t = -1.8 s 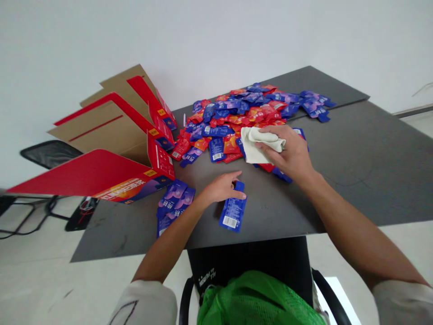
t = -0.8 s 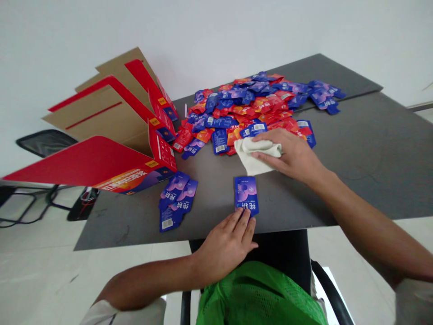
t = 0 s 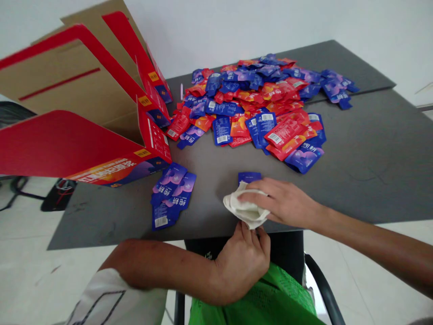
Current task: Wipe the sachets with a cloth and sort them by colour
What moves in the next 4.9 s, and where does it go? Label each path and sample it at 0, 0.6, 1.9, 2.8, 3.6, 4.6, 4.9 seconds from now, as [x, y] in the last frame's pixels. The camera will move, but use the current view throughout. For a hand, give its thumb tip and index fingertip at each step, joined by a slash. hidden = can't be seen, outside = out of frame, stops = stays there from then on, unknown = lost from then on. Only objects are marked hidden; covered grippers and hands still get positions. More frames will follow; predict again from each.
white cloth: [246, 207] [246, 204] [249, 208] [246, 185] [281, 134] [324, 115] [337, 109]
blue sachet: [250, 183] [249, 181] [249, 182] [249, 204] [249, 192] [207, 187] [196, 185]
left hand: [258, 241]/[258, 225] [260, 243]/[259, 225] [261, 243]/[259, 227] [262, 242]/[260, 224] [260, 215]/[267, 200] [243, 169]/[239, 163] [237, 136]/[230, 121]
right hand: [256, 205]/[243, 194] [256, 204]/[242, 194] [259, 211]/[245, 202] [255, 188]/[242, 178] [281, 137]/[282, 120] [320, 116]/[331, 98] [334, 109]/[346, 92]

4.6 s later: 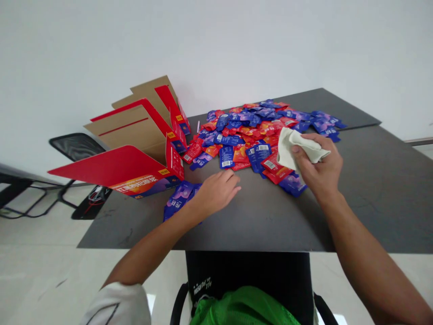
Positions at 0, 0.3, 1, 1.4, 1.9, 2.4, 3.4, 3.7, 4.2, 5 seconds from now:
white cloth: [298, 149] [307, 145] [301, 146] [306, 146] [292, 152] [245, 213] [250, 182] [247, 222] [247, 219] [247, 195]
blue sachet: [209, 202] [200, 200] stops
blue sachet: [227, 157] [229, 156] [241, 178] [250, 197] [252, 212] [257, 226] [251, 214] [251, 199] [250, 197] [251, 216]
left hand: [239, 188]/[237, 183] [238, 161]/[233, 150] [224, 156]/[221, 156] [252, 180]/[251, 183] [257, 225]/[248, 206] [247, 254]/[255, 239] [251, 254]/[256, 239] [249, 250]/[253, 240] [250, 251]/[254, 236] [249, 252]/[256, 237]
right hand: [294, 150]/[301, 137] [304, 145]/[312, 133] [299, 147]/[305, 136] [304, 144]/[309, 135] [290, 152]/[294, 141] [251, 213]/[241, 201] [256, 185]/[248, 175] [256, 225]/[244, 215] [256, 220]/[244, 209] [252, 201]/[244, 190]

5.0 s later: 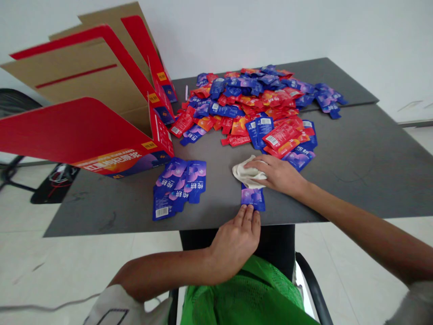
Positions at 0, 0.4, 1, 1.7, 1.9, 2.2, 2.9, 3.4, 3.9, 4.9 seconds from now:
white cloth: [248, 172] [249, 200] [281, 138] [295, 137] [297, 137] [300, 137] [300, 138] [295, 139] [242, 194] [246, 168]
blue sachet: [252, 194] [252, 178] [256, 191] [249, 192] [249, 191] [251, 193] [254, 188] [248, 184] [245, 174] [246, 190]
left hand: [250, 227]/[256, 213] [250, 227]/[253, 215] [259, 192]/[254, 189] [257, 182]/[252, 157] [256, 178]/[251, 166] [261, 183]/[253, 170] [261, 169]/[252, 166] [250, 216]/[249, 213] [249, 227]/[254, 211] [252, 227]/[255, 213]
right hand: [253, 178]/[245, 167] [261, 203]/[247, 192] [282, 145]/[284, 123] [294, 140]/[301, 125] [296, 139]/[303, 125] [298, 138]/[306, 124] [298, 138]/[305, 124] [294, 141]/[300, 127] [249, 196]/[237, 189] [252, 171]/[242, 158]

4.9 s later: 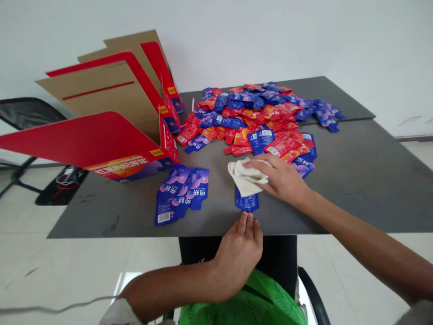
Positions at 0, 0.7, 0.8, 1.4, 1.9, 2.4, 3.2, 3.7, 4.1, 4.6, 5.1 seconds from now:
white cloth: [247, 177] [246, 203] [246, 199] [243, 199] [246, 188] [242, 167] [244, 159] [267, 147] [270, 148] [274, 147] [292, 137]
blue sachet: [247, 199] [246, 182] [246, 180] [246, 179] [244, 205] [246, 193] [247, 192] [248, 184] [223, 178] [221, 174] [217, 177]
left hand: [253, 237]/[256, 222] [252, 236]/[254, 223] [252, 236]/[255, 222] [253, 237]/[254, 222] [252, 235]/[255, 222] [253, 236]/[255, 221] [255, 236]/[254, 222] [263, 207]/[261, 191] [224, 191]/[228, 180] [222, 179]/[220, 173] [243, 149]/[239, 144]
right hand: [253, 180]/[243, 167] [252, 201]/[243, 190] [252, 203]/[241, 194] [250, 203]/[239, 195] [252, 191]/[243, 178] [247, 171]/[240, 162] [248, 160]/[244, 149] [268, 150]/[266, 136] [270, 149]/[269, 137] [275, 148]/[275, 135] [290, 139]/[296, 125]

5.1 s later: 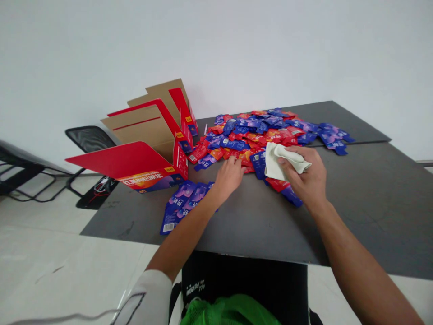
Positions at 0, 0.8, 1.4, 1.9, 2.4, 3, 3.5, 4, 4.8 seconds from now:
white cloth: [283, 161] [297, 155] [298, 155] [305, 151] [296, 156] [288, 159] [249, 196] [241, 187] [236, 224]
blue sachet: [235, 144] [235, 144] [245, 163] [259, 190] [251, 219] [244, 211] [243, 220] [245, 217] [245, 200]
left hand: [244, 169]/[241, 164] [230, 144]/[233, 143] [227, 142]/[230, 143] [256, 187]/[244, 194] [249, 217]/[243, 221] [257, 246]/[252, 228] [243, 261]/[250, 243] [243, 260]/[248, 243] [242, 257]/[245, 244]
right hand: [281, 162]/[286, 150] [295, 155]/[301, 144] [295, 155]/[302, 144] [301, 152]/[310, 141] [292, 156]/[299, 144] [284, 159]/[290, 149] [250, 199]/[246, 183] [248, 190]/[239, 180] [245, 229]/[233, 218]

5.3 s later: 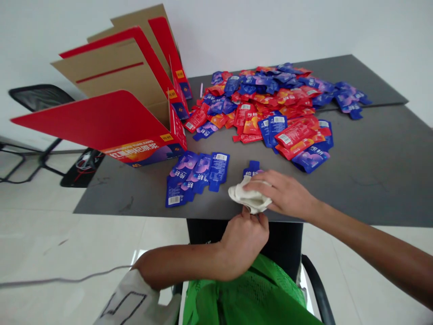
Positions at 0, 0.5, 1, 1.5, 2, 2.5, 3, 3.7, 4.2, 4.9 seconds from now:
white cloth: [249, 194] [252, 168] [255, 156] [253, 152] [256, 154] [250, 164] [249, 181] [249, 158] [250, 183] [249, 172]
blue sachet: [252, 172] [252, 192] [252, 187] [252, 185] [252, 186] [252, 188] [252, 200] [252, 186] [252, 201] [252, 193]
left hand: [254, 224]/[255, 215] [254, 222]/[257, 210] [253, 222]/[257, 209] [249, 219]/[258, 205] [249, 218]/[257, 207] stops
right hand: [258, 196]/[246, 185] [257, 173]/[250, 157] [260, 160]/[253, 146] [257, 155]/[252, 144] [259, 159]/[254, 149] [256, 168]/[248, 158] [255, 185]/[245, 175] [255, 163]/[247, 153] [256, 186]/[246, 177] [255, 177]/[246, 166]

